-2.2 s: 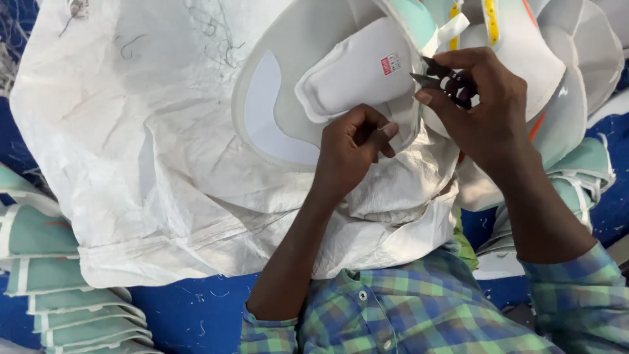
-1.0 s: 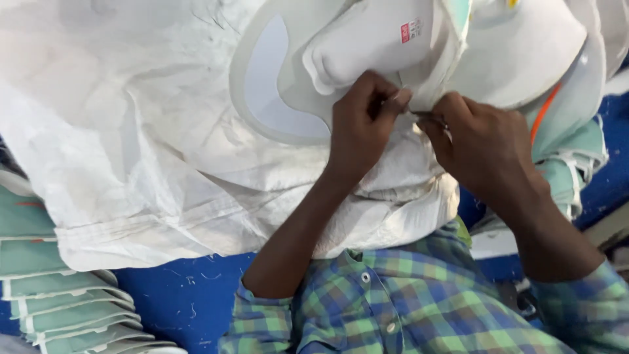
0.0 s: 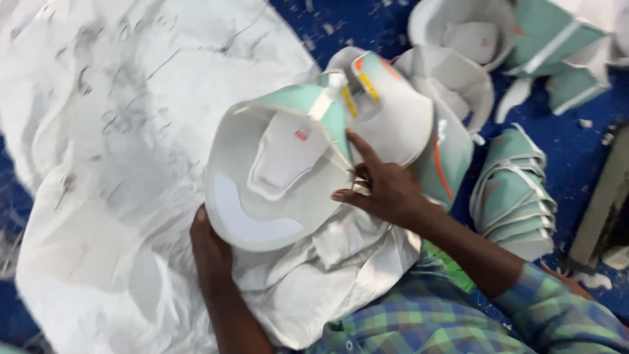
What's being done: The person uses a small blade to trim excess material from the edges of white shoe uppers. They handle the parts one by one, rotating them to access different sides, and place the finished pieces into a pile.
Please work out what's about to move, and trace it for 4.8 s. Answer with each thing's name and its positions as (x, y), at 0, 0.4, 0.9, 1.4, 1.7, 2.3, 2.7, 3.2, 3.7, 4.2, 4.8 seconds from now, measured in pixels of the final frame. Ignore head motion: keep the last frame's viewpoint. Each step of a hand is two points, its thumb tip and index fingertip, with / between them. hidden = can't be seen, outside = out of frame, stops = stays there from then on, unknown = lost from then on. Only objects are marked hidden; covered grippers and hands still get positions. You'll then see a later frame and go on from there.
black thread snips: (360, 181) (367, 169) (375, 155) (384, 141) hidden hidden hidden (294, 133) (322, 123) (306, 129) hidden
white and mint shoe upper: (280, 165) (377, 182) (577, 173) hidden hidden hidden hidden hidden hidden hidden hidden
white and mint shoe upper: (391, 110) (391, 110) (391, 110) (374, 101) (383, 108) (377, 111) (369, 105) (199, 118) (216, 115) (215, 112) (207, 131)
left hand: (197, 208)/(219, 195) (187, 214)/(214, 195) (202, 204)/(204, 182) (137, 180)/(137, 173) (141, 175)/(141, 168) (143, 180)/(143, 170) (138, 173)/(139, 163) (84, 205)/(153, 142) (196, 181)/(182, 153) (173, 184)/(170, 153) (193, 182)/(182, 160)
right hand: (337, 201)/(352, 130) (414, 120)/(412, 87) (465, 107)/(477, 72) (383, 141)/(385, 126) (349, 179)/(347, 165) (403, 138)/(411, 123) (410, 101)/(431, 63) (268, 149)/(269, 98) (303, 149)/(296, 100) (297, 145)/(288, 113) (292, 139)/(291, 130)

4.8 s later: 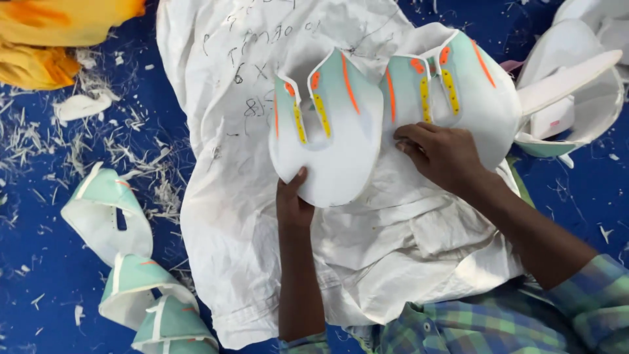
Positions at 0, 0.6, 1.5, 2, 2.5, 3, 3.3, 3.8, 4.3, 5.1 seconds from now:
black thread snips: hidden hidden (519, 125) (473, 151) (434, 173) (451, 158) (462, 148) (451, 154) (433, 169) (418, 167)
white and mint shoe upper: (326, 130) (326, 124) (281, 129) (282, 130) (277, 131) (359, 108) (399, 139) (409, 130) (407, 131) (393, 140)
white and mint shoe upper: (452, 96) (452, 96) (492, 63) (510, 74) stops
left hand: (309, 170)/(303, 151) (305, 169)/(301, 146) (288, 166)/(284, 156) (289, 165)/(288, 152) (287, 168)/(275, 150) (349, 175)/(332, 153) (373, 181)/(354, 163) (429, 170)/(407, 151) (399, 159)/(395, 161) (331, 174)/(326, 177)
right hand: (401, 145)/(402, 137) (377, 142)/(377, 134) (516, 68)/(506, 53) (418, 178)/(421, 170) (420, 175)/(424, 168) (472, 150)/(475, 139) (450, 159)/(461, 129) (442, 164)/(449, 141) (429, 178)/(429, 156) (418, 178)/(420, 161)

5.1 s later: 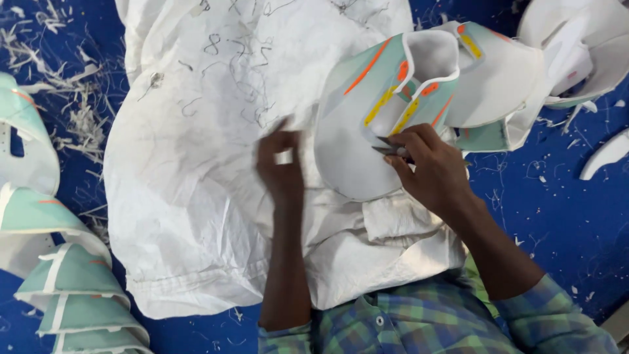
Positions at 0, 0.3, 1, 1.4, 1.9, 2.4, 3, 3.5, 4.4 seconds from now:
black thread snips: (392, 148) (376, 140) (394, 159) (391, 166) (395, 169) (391, 172) outside (391, 175) (433, 130)
white and mint shoe upper: (378, 113) (388, 110) (390, 112) (387, 116) (402, 122) (391, 125) (391, 127) (391, 127) (384, 112)
left hand: (296, 136)/(291, 138) (353, 136)/(352, 132) (243, 124)/(244, 113) (247, 133)/(240, 124) (252, 135)/(246, 128) (250, 142)/(245, 136) (250, 141)/(244, 134) (251, 140)/(245, 132) (395, 98)/(394, 92)
right hand: (389, 159)/(396, 142) (380, 150)/(384, 138) (391, 168)/(398, 151) (384, 172)/(393, 156) (389, 177)/(396, 162) (382, 180)/(393, 164) outside (387, 175)/(395, 175) (428, 127)/(423, 131)

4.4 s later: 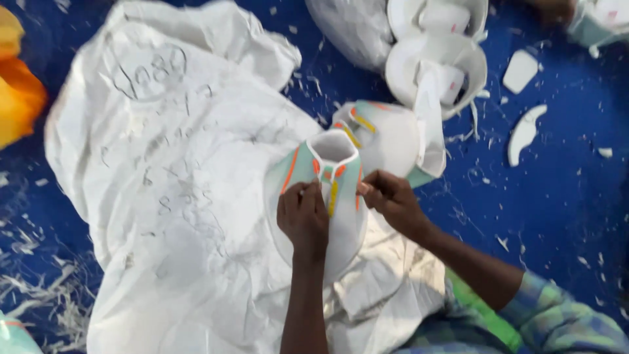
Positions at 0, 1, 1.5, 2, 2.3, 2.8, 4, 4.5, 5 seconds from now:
black thread snips: (366, 191) (340, 167) (326, 162) (395, 142) (383, 152) (362, 170) hidden (372, 169) (377, 161)
white and mint shoe upper: (319, 197) (326, 200) (328, 204) (328, 203) (328, 203) (326, 206) (331, 201) (330, 202) (334, 187)
left hand: (319, 185)/(316, 182) (302, 173)/(300, 173) (312, 180)/(310, 179) (238, 224)/(236, 221) (217, 254)/(217, 252) (249, 250)/(236, 243) (315, 272)/(318, 279) (293, 263)/(308, 276) (340, 271)/(311, 233)
right hand: (361, 191)/(360, 194) (342, 177)/(335, 154) (332, 168)/(326, 156) (389, 151)/(392, 136) (531, 62)/(520, 87) (358, 178)/(351, 163) (391, 142)/(379, 139) (363, 184)/(354, 161) (361, 179)/(356, 163)

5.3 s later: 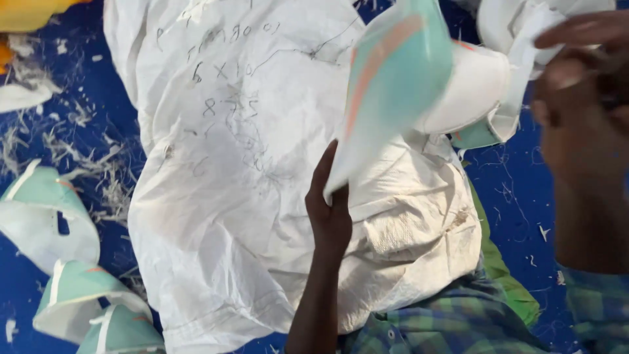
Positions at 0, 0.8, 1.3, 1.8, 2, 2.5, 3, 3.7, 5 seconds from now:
black thread snips: (440, 120) (408, 153) (379, 165) (380, 165) (365, 166) (361, 169) (366, 172) (370, 181) (363, 135)
white and mint shoe upper: (393, 88) (356, 123) (358, 137) (359, 136) (362, 132) (362, 133) (367, 134) (374, 135) (365, 133)
left hand: (345, 177)/(331, 145) (390, 167)/(367, 136) (361, 156)/(355, 159) (338, 172)/(325, 156) (343, 173)/(337, 158) (356, 179)/(354, 175) (303, 194)/(305, 189) (321, 118)/(316, 108) (309, 129)/(319, 136)
right hand: (498, 90)/(501, 68) (393, 163)/(395, 136) (381, 177)/(378, 155) (376, 175)/(378, 154) (368, 174)/(366, 158) (373, 179)/(368, 166) (373, 179)/(369, 167) (376, 194)/(372, 177) (355, 142)/(356, 127)

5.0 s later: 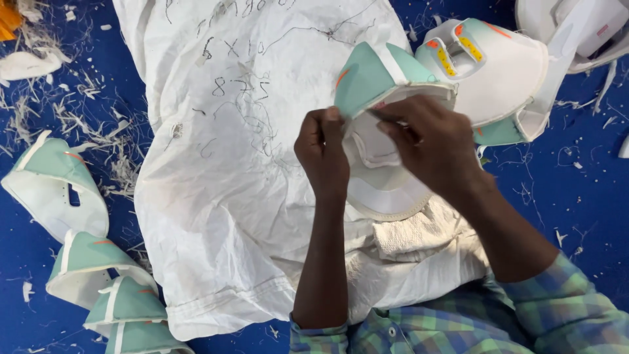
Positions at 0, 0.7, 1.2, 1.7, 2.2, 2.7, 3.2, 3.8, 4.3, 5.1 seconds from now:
black thread snips: (391, 120) (410, 167) (467, 143) (433, 141) (419, 152) (426, 161) (419, 155) (446, 143) (469, 132) hidden
white and mint shoe upper: (388, 113) (347, 120) (390, 103) (360, 108) (366, 113) (369, 109) (357, 119) (364, 114) (368, 132) (360, 137)
left hand: (330, 108)/(339, 117) (351, 131)/(333, 108) (399, 147)/(393, 139) (385, 139)/(380, 144) (398, 151)/(395, 156) (389, 142)/(390, 148) (402, 149)/(402, 152) (379, 160)/(387, 167) (284, 182)/(276, 170) (332, 171)/(327, 161)
right hand: (380, 128)/(384, 111) (387, 176)/(400, 140) (429, 144)/(460, 130) (417, 149)/(432, 121) (413, 155)/(417, 126) (420, 170)/(427, 149) (421, 161)/(424, 149) (418, 158)/(440, 117) (442, 124)/(455, 127) (453, 128)/(439, 111)

